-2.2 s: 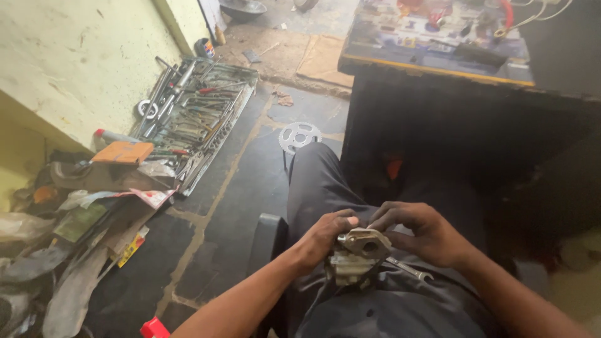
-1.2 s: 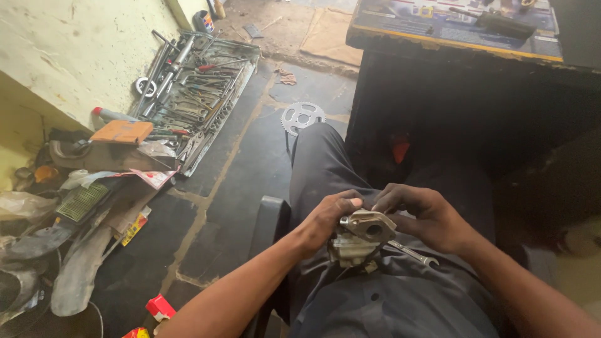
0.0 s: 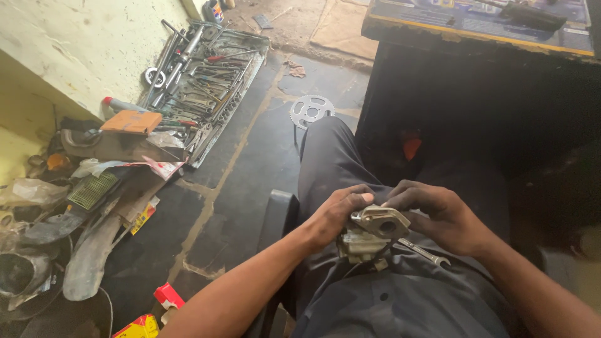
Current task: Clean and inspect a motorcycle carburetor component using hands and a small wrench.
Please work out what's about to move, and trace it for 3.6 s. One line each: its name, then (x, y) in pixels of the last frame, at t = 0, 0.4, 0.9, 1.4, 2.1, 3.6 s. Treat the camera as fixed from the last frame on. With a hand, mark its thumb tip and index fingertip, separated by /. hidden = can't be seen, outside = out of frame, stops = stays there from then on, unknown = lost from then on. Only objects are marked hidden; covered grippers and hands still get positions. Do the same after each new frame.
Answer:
silver metal carburetor: (371, 234) (373, 235) (373, 234) (372, 234) (371, 238) (371, 216)
left hand: (367, 194)/(374, 209) (368, 194)/(377, 207) (368, 194)/(376, 207) (368, 193)/(375, 208) (368, 198)/(375, 211) (360, 182)/(374, 199)
right hand: (397, 222)/(386, 210) (396, 222)/(388, 211) (396, 221)/(385, 208) (394, 223)/(391, 214) (396, 227)/(389, 213) (458, 71)/(462, 48)

